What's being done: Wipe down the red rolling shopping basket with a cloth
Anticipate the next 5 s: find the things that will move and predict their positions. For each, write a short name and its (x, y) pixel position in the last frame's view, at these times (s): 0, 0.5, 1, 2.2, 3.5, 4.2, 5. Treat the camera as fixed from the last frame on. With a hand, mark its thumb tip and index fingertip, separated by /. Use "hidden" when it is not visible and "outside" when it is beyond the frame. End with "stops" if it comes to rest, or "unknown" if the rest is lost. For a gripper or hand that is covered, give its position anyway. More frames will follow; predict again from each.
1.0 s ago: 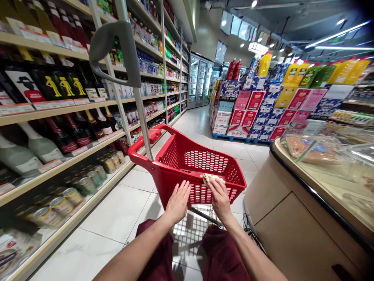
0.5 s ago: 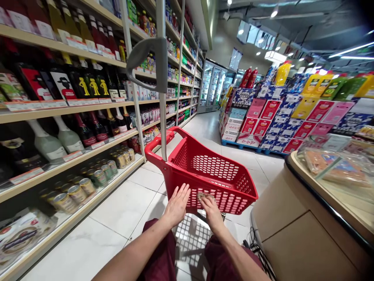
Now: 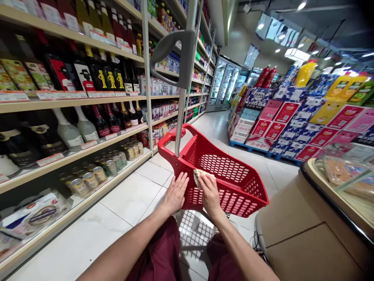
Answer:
small white cloth: (200, 176) (172, 185) (189, 180) (245, 192) (237, 188) (238, 185) (213, 177)
left hand: (181, 196)/(188, 180) (166, 191)/(171, 175) (174, 188)/(179, 171) (210, 190)/(215, 177) (209, 190)/(215, 177) (200, 186)/(207, 172) (186, 180)/(191, 165)
right hand: (204, 192)/(198, 182) (180, 187)/(173, 181) (193, 186)/(186, 178) (250, 200)/(244, 188) (242, 198)/(238, 185) (237, 194)/(233, 180) (216, 186)/(212, 172)

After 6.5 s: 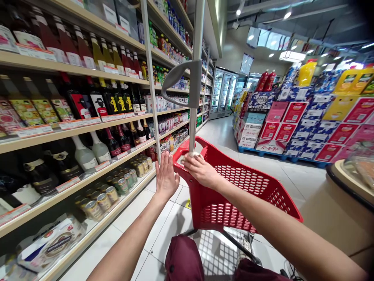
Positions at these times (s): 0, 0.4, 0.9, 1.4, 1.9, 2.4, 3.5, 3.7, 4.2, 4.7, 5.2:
small white cloth: (189, 157) (187, 154) (192, 177) (201, 200) (225, 198) (254, 199) (303, 216) (294, 233) (289, 210) (256, 213) (236, 204)
left hand: (176, 172)/(172, 153) (176, 169)/(172, 150) (178, 186)/(176, 168) (189, 198)/(191, 180) (206, 210)/(212, 191) (231, 217)/(240, 201) (268, 233)/(279, 216) (270, 234)/(281, 218) (257, 224)/(266, 209) (236, 218)/(243, 202) (219, 211)/(224, 196)
right hand: (190, 164)/(179, 159) (189, 161)/(179, 155) (190, 192)/(184, 186) (200, 207)/(194, 203) (225, 211)/(218, 203) (255, 215)/(246, 204) (302, 230)/(294, 219) (298, 235)/(286, 227) (292, 226)/(284, 215) (260, 219)/(251, 210) (241, 213)/(233, 205)

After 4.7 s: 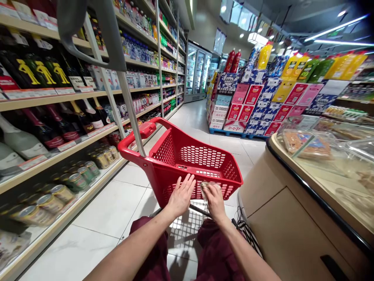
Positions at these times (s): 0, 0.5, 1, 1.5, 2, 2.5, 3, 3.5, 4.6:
small white cloth: (206, 187) (189, 183) (171, 177) (151, 185) (139, 164) (163, 167) (193, 171) (231, 178) (215, 177)
left hand: (189, 195)/(195, 180) (173, 193)/(178, 177) (155, 194)/(159, 177) (138, 191)/(137, 172) (132, 186)/(130, 167) (148, 179)/(147, 160) (173, 181)/(176, 164) (188, 186)/(192, 170) (189, 187)/(194, 170)
right hand: (208, 191)/(202, 186) (192, 190)/(186, 184) (175, 186)/(169, 180) (154, 186)/(147, 181) (144, 177)/(137, 171) (172, 172)/(165, 164) (201, 179)/(194, 167) (230, 185)/(226, 173) (223, 184)/(216, 171)

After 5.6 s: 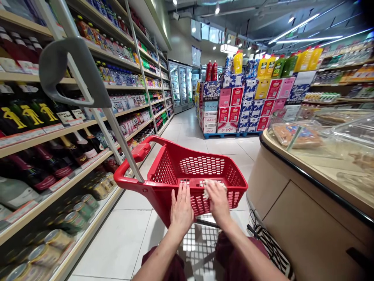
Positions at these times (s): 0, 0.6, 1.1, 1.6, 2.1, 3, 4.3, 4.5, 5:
small white cloth: (208, 188) (222, 186) (205, 188) (180, 190) (202, 190) (148, 187) (150, 196) (154, 211) (171, 187)
left hand: (189, 205)/(188, 186) (177, 203)/(176, 184) (174, 203)/(173, 185) (164, 202)/(163, 183) (174, 202)/(174, 185) (142, 200)/(134, 183) (125, 212)/(122, 190) (129, 218)/(128, 196) (153, 213)/(153, 192)
right hand: (218, 195)/(208, 183) (222, 193)/(215, 180) (211, 194)/(202, 181) (189, 199)/(178, 186) (214, 198)/(204, 187) (150, 195)/(143, 182) (148, 219)/(141, 217) (151, 223)/(143, 220) (174, 204)/(165, 198)

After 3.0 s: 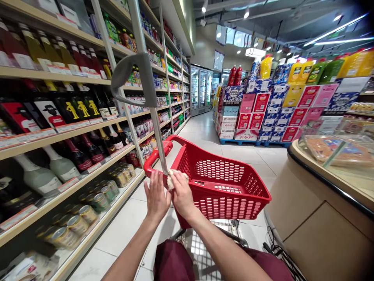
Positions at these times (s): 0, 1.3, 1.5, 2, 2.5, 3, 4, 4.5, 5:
small white cloth: (173, 179) (172, 188) (174, 203) (193, 183) (220, 193) (236, 210) (269, 201) (247, 192) (266, 194)
left hand: (167, 190)/(162, 173) (151, 197)/(151, 178) (155, 204)/(155, 184) (175, 203)/(177, 184) (200, 208)/(205, 190) (220, 211)/(225, 195) (244, 216)/(248, 199) (226, 203)/(228, 187) (222, 205)/(225, 188)
right hand: (175, 187)/(170, 173) (170, 208)/(163, 205) (172, 212)/(164, 208) (194, 199)/(187, 192) (223, 208)/(214, 200) (240, 216)/(230, 208) (276, 214)/(266, 200) (256, 201)/(248, 188) (264, 201)/(257, 187)

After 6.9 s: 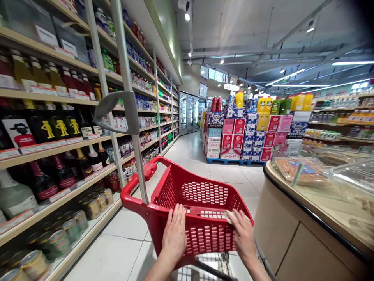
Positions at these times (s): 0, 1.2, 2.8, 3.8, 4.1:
red rolling shopping basket: (191, 208) (190, 203) (188, 197) (191, 197) (193, 199)
small white cloth: (230, 217) (189, 200) hidden (219, 193) (174, 183)
left hand: (180, 229)/(185, 208) (157, 207)/(159, 190) (195, 197)/(189, 184) (216, 199)/(220, 184) (174, 188)/(180, 178)
right hand: (237, 225)/(228, 212) (194, 209)/(187, 198) unknown

